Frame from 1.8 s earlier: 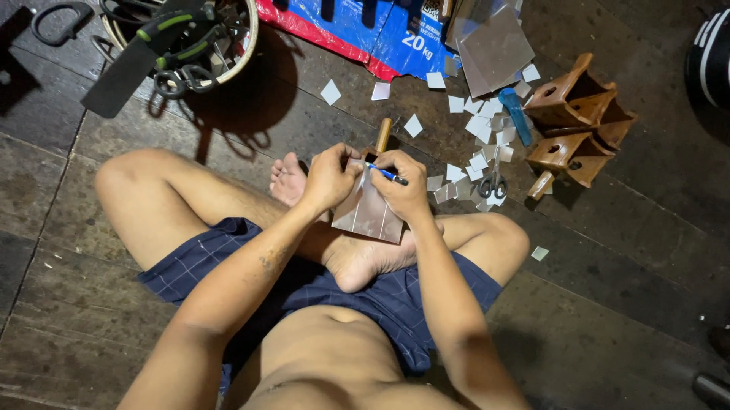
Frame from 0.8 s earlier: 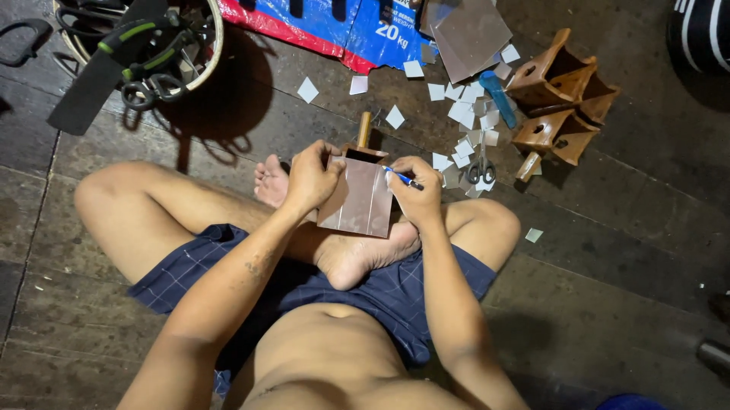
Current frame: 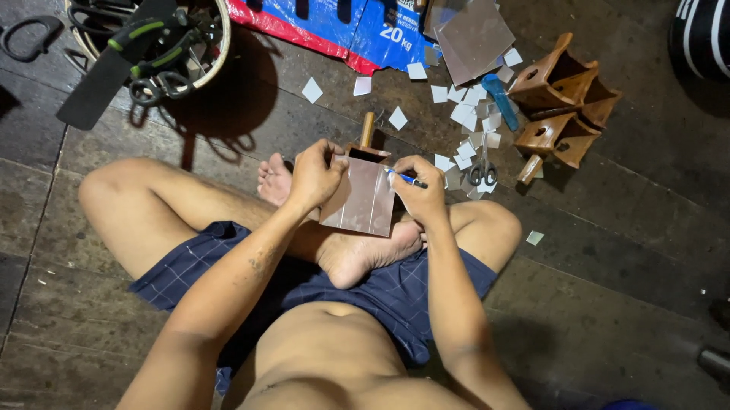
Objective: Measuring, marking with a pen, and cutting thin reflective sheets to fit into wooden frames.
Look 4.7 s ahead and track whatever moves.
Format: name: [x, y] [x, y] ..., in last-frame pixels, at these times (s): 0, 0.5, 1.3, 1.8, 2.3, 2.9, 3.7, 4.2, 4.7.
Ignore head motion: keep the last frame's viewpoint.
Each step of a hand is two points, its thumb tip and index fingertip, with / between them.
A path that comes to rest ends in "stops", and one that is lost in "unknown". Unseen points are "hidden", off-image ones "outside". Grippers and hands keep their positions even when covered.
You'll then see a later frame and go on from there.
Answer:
square reflective metal sheet: [359, 196] [357, 196] [406, 191] [376, 195] [357, 194] stops
blue pen: [408, 179] [434, 199] [471, 212] [441, 179] [416, 181] [413, 184] [412, 182] [412, 183] [436, 176]
right hand: [392, 177]/[397, 175] [417, 185]/[418, 183] [446, 183]/[448, 189] [406, 171]/[404, 171] [385, 172]/[389, 165] [384, 174]/[388, 167] [381, 172]/[384, 165] [384, 171]/[386, 166] [422, 157]/[426, 152]

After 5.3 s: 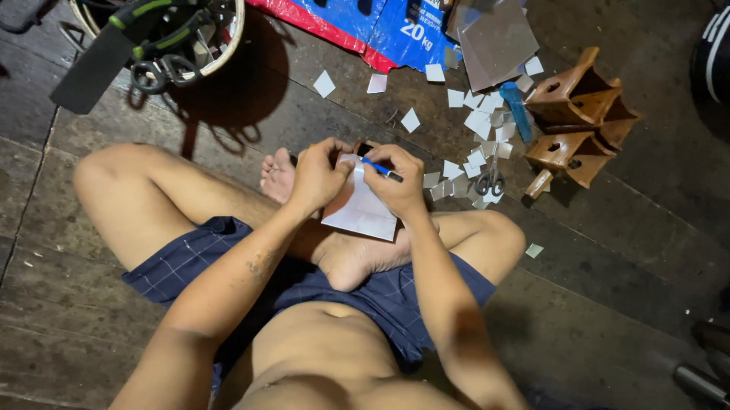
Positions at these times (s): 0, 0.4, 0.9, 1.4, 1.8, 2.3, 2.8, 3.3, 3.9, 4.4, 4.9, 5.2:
square reflective metal sheet: [364, 197] [364, 197] [365, 196] [365, 197] [364, 197] [365, 196] [364, 196] [365, 196] [366, 196] [371, 179] [390, 192] [396, 194]
blue pen: [382, 171] [381, 170] [383, 168] [410, 174] [416, 182] [419, 183] [419, 183] [418, 183] [438, 180] hidden hidden hidden
wooden box frame with peg: [365, 151] [364, 151] [368, 150] [375, 155] [380, 156] [382, 155] [382, 154] [382, 155] [383, 155] hidden hidden hidden
gray-handled scissors: [492, 178] [492, 178] [492, 178] [492, 178] [492, 178] [492, 178] [492, 178] [492, 178] [492, 178] [496, 165] [499, 154] [508, 160]
left hand: [352, 166]/[350, 154] [352, 166]/[351, 153] [353, 166]/[351, 154] [352, 167]/[351, 154] [352, 165]/[349, 153] [352, 165]/[350, 152] [353, 166]/[350, 154] [353, 165]/[351, 153] [354, 164]/[352, 152] [331, 165]/[325, 152] [340, 213]/[323, 196] [343, 223]/[325, 198]
right hand: [363, 164]/[371, 163] [363, 163]/[371, 164] [364, 163]/[372, 164] [387, 165]/[395, 164] [399, 173]/[405, 176] [401, 173]/[407, 176] [401, 176]/[407, 177] [401, 178]/[407, 178] [418, 169]/[423, 166] [476, 165]/[495, 153] [494, 167]/[503, 156] [499, 174]/[509, 158]

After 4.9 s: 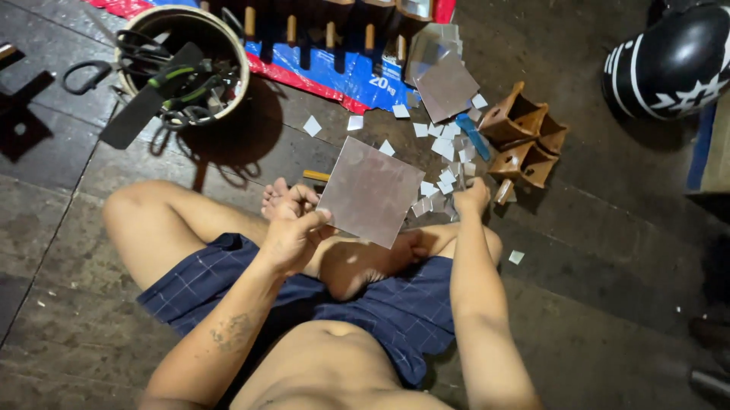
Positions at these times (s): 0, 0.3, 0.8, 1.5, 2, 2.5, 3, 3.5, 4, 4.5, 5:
square reflective metal sheet: [370, 192] [373, 191] [385, 186] [400, 187] [402, 187] [403, 187] [404, 187] [405, 186] [404, 187] [397, 188] [374, 175]
gray-handled scissors: [463, 182] [470, 184] [439, 238] [388, 270] [389, 271] [387, 275] [389, 274] [391, 267] [390, 267] stops
left hand: [330, 213]/[316, 201] [333, 219]/[317, 200] [349, 216]/[340, 205] [373, 235]/[359, 197] [376, 238]/[365, 194] [378, 241]/[367, 193] [378, 242]/[368, 197] [379, 242]/[369, 195] [379, 244]/[368, 196] [370, 229]/[366, 202] [367, 229]/[364, 204]
right hand: [461, 193]/[466, 184] [465, 197]/[472, 183] [418, 244]/[444, 225] [373, 303]/[368, 252] [378, 300]/[367, 249] [368, 306]/[363, 255] [370, 306]/[368, 263] [365, 298]/[370, 266] [359, 290]/[370, 269] [359, 288]/[371, 270] [352, 290]/[363, 255]

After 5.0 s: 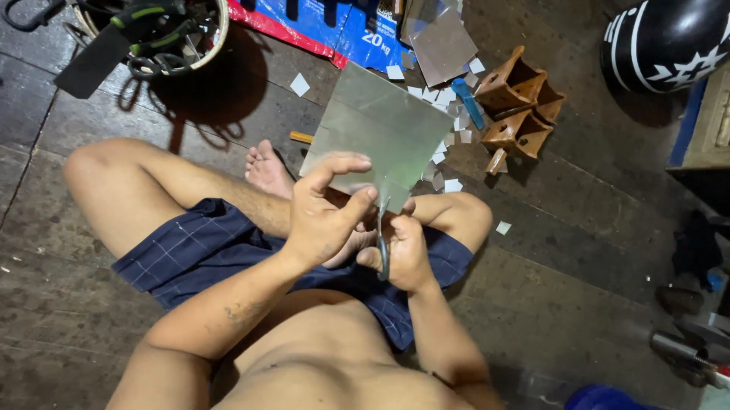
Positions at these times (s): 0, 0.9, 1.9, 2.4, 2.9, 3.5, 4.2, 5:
square reflective metal sheet: [376, 137] [370, 136] [381, 139] [382, 138] [387, 135] [387, 132] [388, 139] [414, 161]
gray-handled scissors: [382, 237] [386, 237] [393, 241] [394, 241] [394, 236] [394, 231] [390, 224] [445, 218]
left hand: [367, 194]/[364, 167] [374, 192]/[361, 159] [385, 195]/[372, 165] [386, 197]/[375, 167] [390, 198]/[380, 165] [389, 198]/[378, 162] [387, 201]/[372, 166] [405, 212]/[381, 152]
right hand: [348, 260]/[358, 225] [351, 260]/[357, 221] [368, 258]/[359, 215] [371, 258]/[362, 215] [356, 267]/[366, 228] [358, 256]/[367, 226] [371, 209]/[386, 224] [424, 200]/[445, 182]

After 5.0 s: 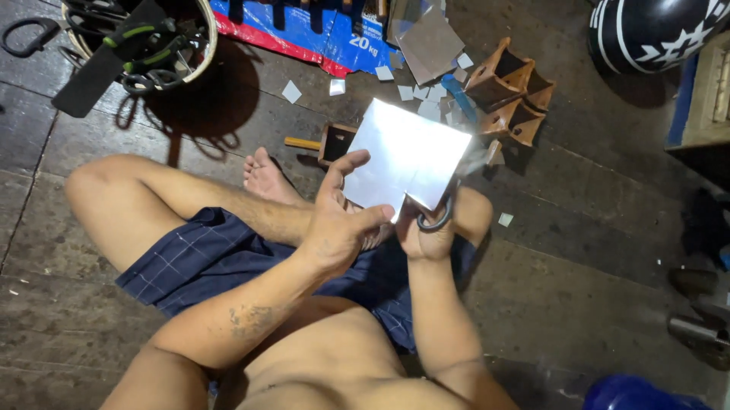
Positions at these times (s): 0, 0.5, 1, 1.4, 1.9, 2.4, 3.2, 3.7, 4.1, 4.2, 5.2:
square reflective metal sheet: [405, 159] [385, 132] [403, 158] [376, 145] [396, 155] [394, 152] [404, 149] [404, 146] [403, 145] [403, 145] [360, 131]
gray-handled scissors: [439, 214] [431, 232] [465, 192] [418, 223] [388, 243] [389, 238] [391, 240] [391, 236] [391, 235] [391, 236] [383, 242]
left hand: [398, 211]/[371, 153] [380, 192]/[327, 125] [368, 188]/[354, 167] [356, 191]/[331, 143] [371, 208]/[358, 160] [374, 211]/[356, 156] [378, 215]/[361, 154] [380, 211]/[361, 153] [380, 211]/[361, 152] [381, 210]/[362, 151] [362, 182]/[347, 153]
right hand: [418, 197]/[437, 178] [408, 209]/[429, 227] [412, 182]/[450, 180] [409, 229]/[399, 206] [361, 266]/[355, 236] [359, 255]/[350, 228] [364, 266]/[364, 242] [356, 262]/[361, 237] [349, 256]/[361, 234] [350, 255]/[362, 237] [357, 270]/[353, 237]

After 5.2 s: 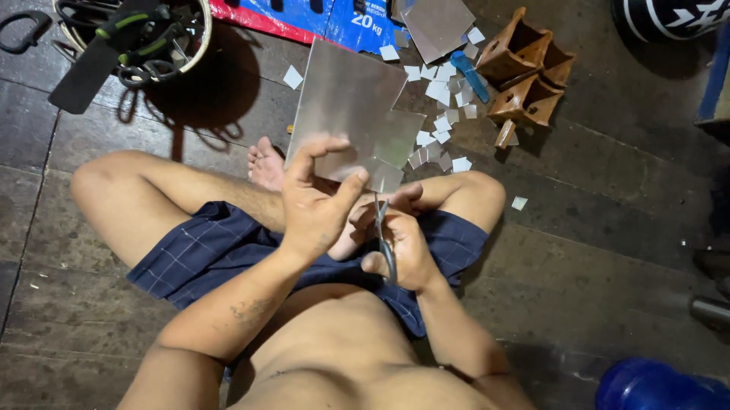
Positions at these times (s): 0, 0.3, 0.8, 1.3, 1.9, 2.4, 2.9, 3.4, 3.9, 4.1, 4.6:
square reflective metal sheet: [354, 118] [362, 127] [363, 128] [368, 128] [370, 128] [374, 128] [377, 129] [385, 139] [401, 150] [398, 153] [376, 138]
gray-handled scissors: [383, 236] [384, 229] [393, 229] [390, 232] [389, 231] [390, 228] [391, 231] [392, 227] [471, 204] [476, 194] [430, 212]
left hand: [359, 173]/[341, 143] [366, 191]/[351, 153] [375, 189]/[346, 144] [377, 191]/[349, 148] [377, 193]/[352, 151] [378, 202]/[358, 154] [379, 203]/[360, 156] [380, 202]/[356, 153] [384, 209]/[357, 157] [385, 209]/[364, 165] [360, 186]/[355, 146]
right hand: [356, 267]/[353, 230] [357, 246]/[361, 223] [370, 248]/[352, 199] [356, 253]/[357, 212] [352, 259]/[361, 221] [355, 256]/[367, 221] [354, 255]/[365, 223] [357, 207]/[380, 214] [415, 202]/[461, 190] [430, 184]/[467, 183] [433, 188]/[427, 183]

